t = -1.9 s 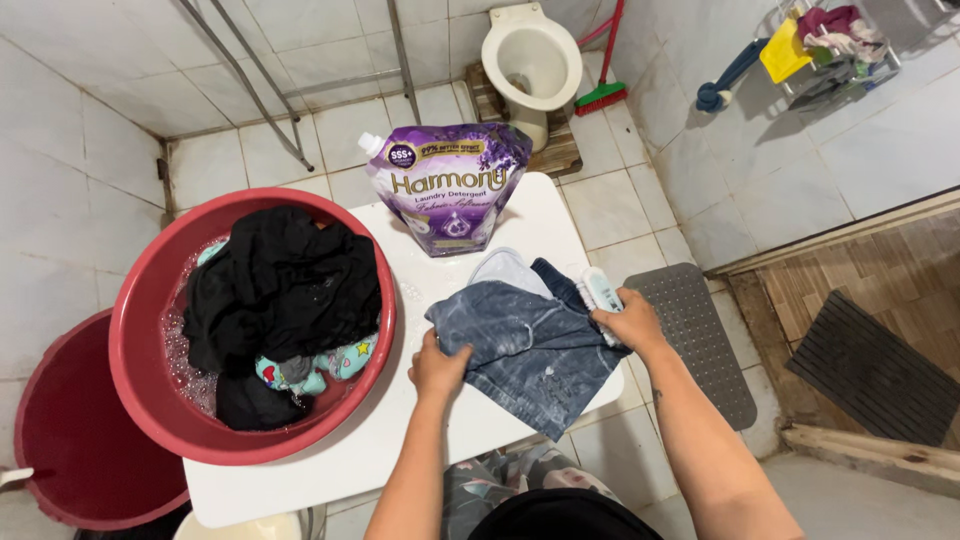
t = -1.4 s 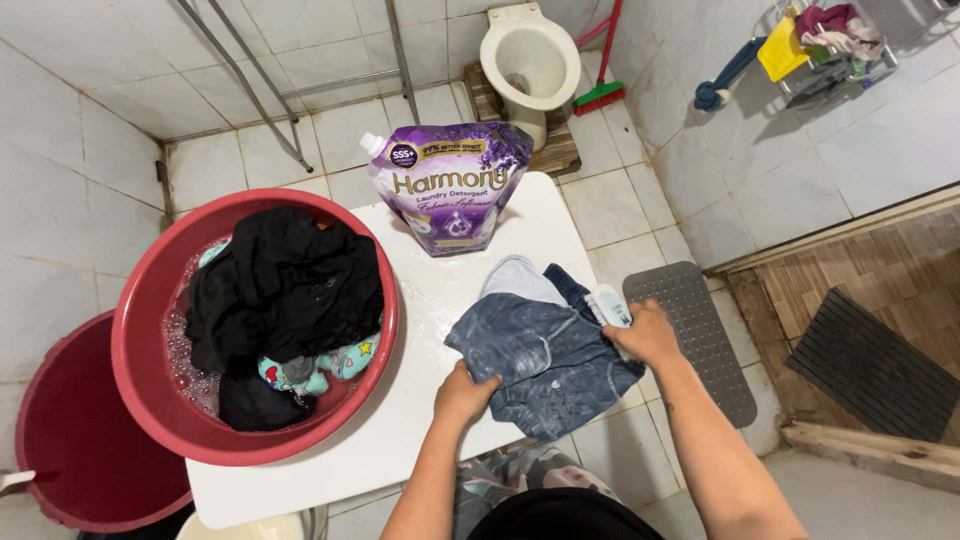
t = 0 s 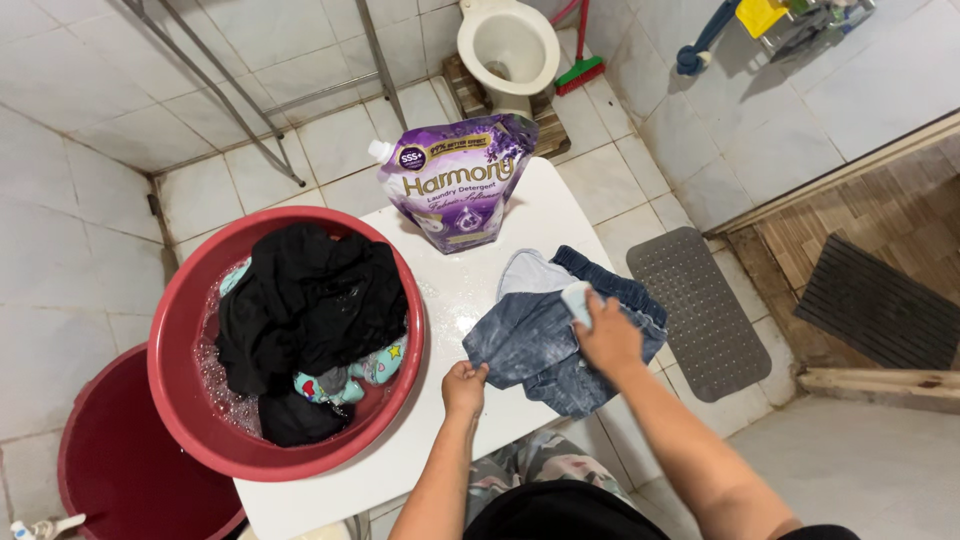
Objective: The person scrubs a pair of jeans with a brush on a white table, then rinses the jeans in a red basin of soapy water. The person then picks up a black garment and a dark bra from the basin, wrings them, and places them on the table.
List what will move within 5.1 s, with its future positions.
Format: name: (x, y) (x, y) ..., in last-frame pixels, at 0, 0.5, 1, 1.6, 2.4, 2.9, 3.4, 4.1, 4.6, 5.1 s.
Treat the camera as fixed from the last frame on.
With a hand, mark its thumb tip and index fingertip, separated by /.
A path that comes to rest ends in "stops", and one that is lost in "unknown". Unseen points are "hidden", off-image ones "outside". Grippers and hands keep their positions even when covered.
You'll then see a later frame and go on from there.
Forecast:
blue denim shorts: (558, 333) (559, 335) (555, 336) (558, 334) (573, 327) (581, 331) (577, 316) (562, 273) (548, 301) (548, 303)
white scrub brush: (581, 306) (568, 298) (554, 290) (545, 286) (662, 299) (660, 307) (669, 291) (573, 345) (521, 396) (530, 356)
left hand: (486, 365)/(484, 367) (484, 368)/(480, 369) (483, 370)/(476, 372) (483, 370)/(474, 370) (545, 279)/(547, 270) (571, 268)/(557, 242) (552, 257)/(540, 247) (477, 272)/(483, 260) (500, 336)/(489, 341) (498, 351)/(487, 355)
right hand: (573, 325)/(588, 289) (557, 319)/(572, 291) (544, 310)/(557, 276) (537, 303)/(549, 270) (656, 319)/(675, 305) (656, 311)/(653, 303) (667, 317)/(668, 288) (576, 376)/(574, 336) (532, 421)/(526, 387) (532, 371)/(544, 333)

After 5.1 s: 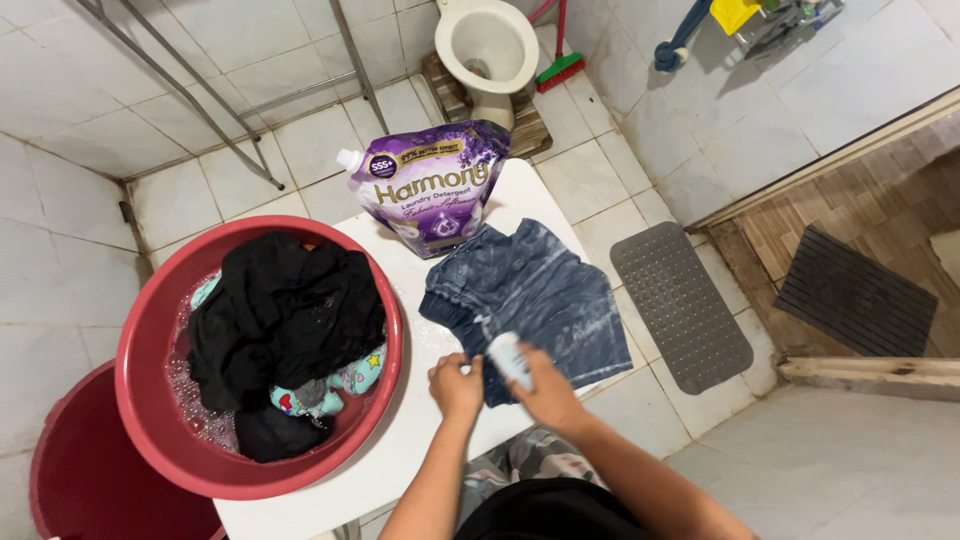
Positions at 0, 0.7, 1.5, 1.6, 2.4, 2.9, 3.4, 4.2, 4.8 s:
white scrub brush: (510, 361) (507, 367) (573, 338) (590, 324) (524, 388) (545, 380) (597, 350) (514, 347) (595, 286)
left hand: (478, 356)/(467, 360) (474, 371)/(457, 374) (473, 372)/(453, 342) (475, 375)/(482, 348) (509, 405)/(481, 351) (510, 406)/(482, 354) (509, 404)/(481, 353) (512, 402)/(485, 347) (478, 357)/(446, 342)
right hand: (512, 377)/(523, 338) (515, 386)/(518, 352) (566, 357)/(581, 328) (576, 343)/(595, 317) (526, 416)/(532, 383) (545, 403)/(554, 373) (591, 368)/(607, 342) (520, 368)/(520, 335) (585, 307)/(607, 286)

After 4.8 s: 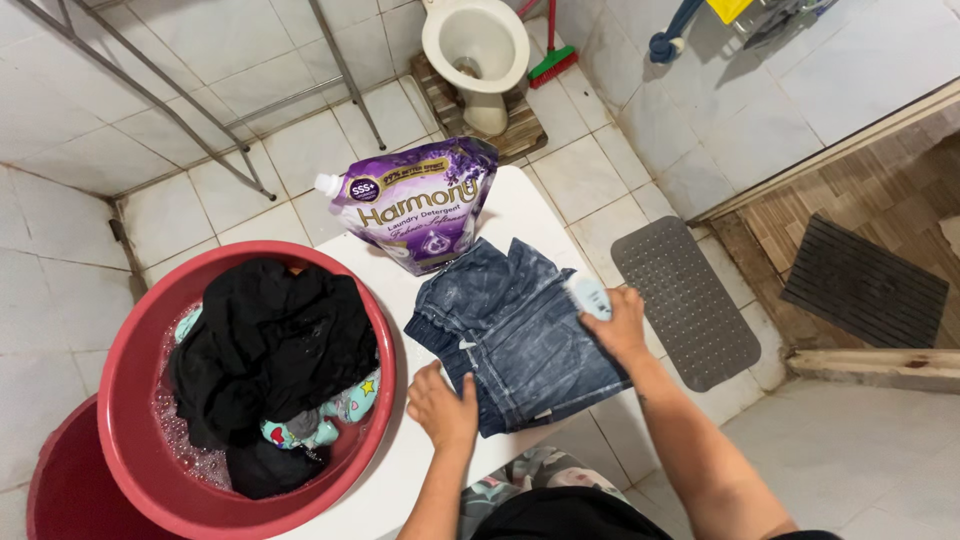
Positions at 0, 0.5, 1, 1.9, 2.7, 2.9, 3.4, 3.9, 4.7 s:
blue denim shorts: (519, 333) (510, 336) (526, 329) (528, 378) (525, 372) stops
white scrub brush: (590, 295) (565, 319) (595, 318) (606, 350) (565, 327) (514, 367) (545, 341) (571, 307) (573, 289)
left hand: (471, 377)/(437, 363) (470, 367)/(447, 365) (486, 343)/(474, 361) (468, 402)/(445, 395) (487, 391)/(471, 350) (489, 392)/(467, 348) (489, 391)/(463, 346) (489, 391)/(454, 341) (495, 316)/(489, 298)
right hand: (580, 317)/(602, 295) (565, 344)/(578, 313) (594, 320)/(590, 307) (603, 373)/(616, 353) (555, 344)/(565, 313) (511, 389)/(513, 353) (534, 360)/(548, 326) (559, 320)/(575, 291) (564, 309)/(585, 286)

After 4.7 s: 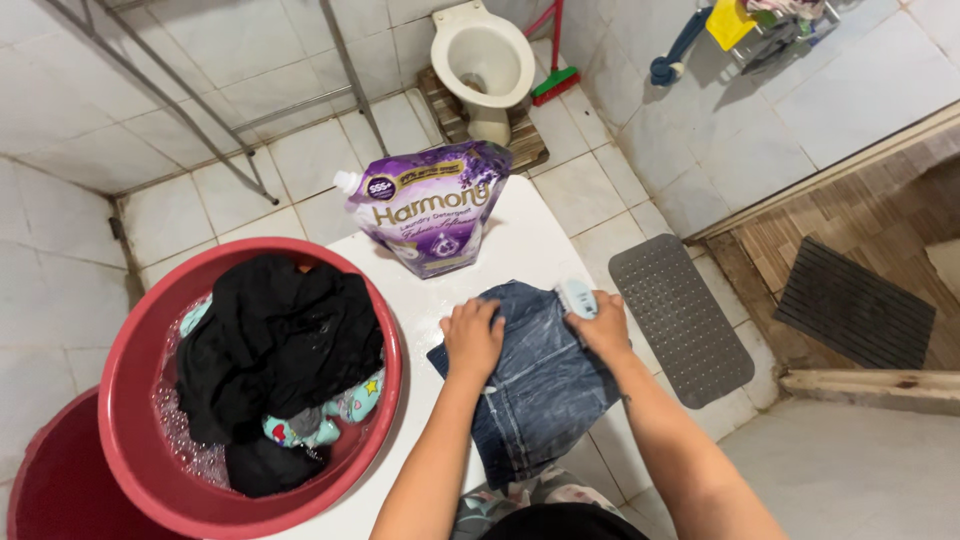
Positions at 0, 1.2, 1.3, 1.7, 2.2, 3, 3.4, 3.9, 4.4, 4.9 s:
white scrub brush: (578, 299) (513, 328) (493, 345) (543, 297) (549, 285) (485, 321) (507, 301) (552, 297) (570, 301) (585, 318)
left hand: (502, 321)/(496, 304) (495, 359)/(472, 324) (492, 369)/(464, 334) (491, 377)/(464, 333) stops
right hand: (568, 318)/(589, 296) (508, 351)/(517, 315) (495, 364)/(495, 329) (535, 313)/(548, 284) (539, 299)/(554, 270) (487, 342)/(486, 307) (502, 321)/(511, 289) (543, 311)/(559, 281) (559, 317)/(572, 289) (571, 336)/(584, 307)

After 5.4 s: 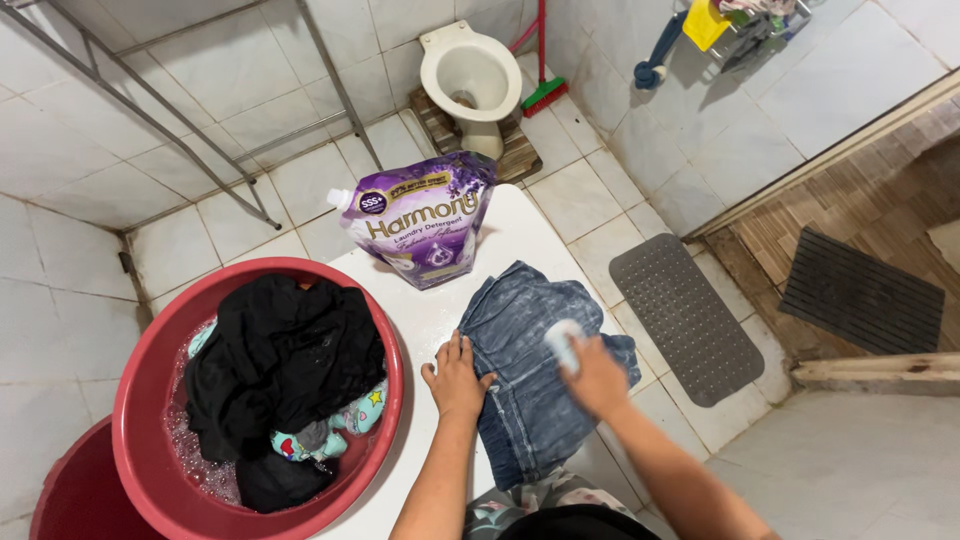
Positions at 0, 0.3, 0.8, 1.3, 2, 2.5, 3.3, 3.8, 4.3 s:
blue denim shorts: (538, 370) (538, 370) (538, 370) (536, 368) (557, 366) (538, 367) stops
white scrub brush: (566, 345) (527, 377) (607, 332) (633, 360) (665, 326) (575, 380) (541, 344) (511, 340) (505, 348)
left hand: (494, 380)/(464, 339) (495, 380)/(465, 339) (499, 381)/(472, 340) (561, 317)/(558, 286) (546, 262)/(546, 259) (482, 353)/(466, 333) (475, 368)/(460, 356) (463, 369)/(455, 368) (465, 372)/(454, 372)
right hand: (560, 366)/(569, 334) (530, 401)/(532, 363) (595, 344)/(616, 318) (630, 355)/(645, 338) (662, 327)/(685, 303) (571, 404)/(578, 365) (543, 366)/(543, 334) (511, 362)/(510, 331) (506, 373)/(508, 341)

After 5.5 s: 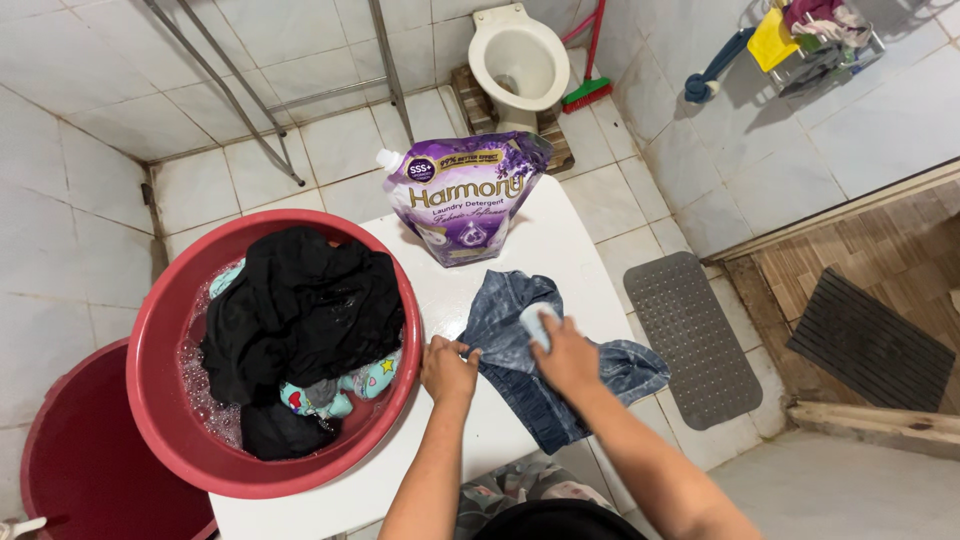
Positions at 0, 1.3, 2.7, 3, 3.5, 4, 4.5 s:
white scrub brush: (540, 326) (537, 328) (614, 354) (611, 354) (608, 369) (608, 364) (602, 350)
left hand: (479, 354)/(466, 354) (477, 357)/(470, 325) (573, 369)/(577, 362) (535, 393)/(544, 385) (529, 399)/(536, 388) stops
right hand: (530, 346)/(538, 316) (533, 349)/(537, 317) (612, 349)/(623, 333) (602, 353)/(622, 331) (600, 382)/(611, 352) (600, 378)/(612, 349) (593, 358)/(606, 331)

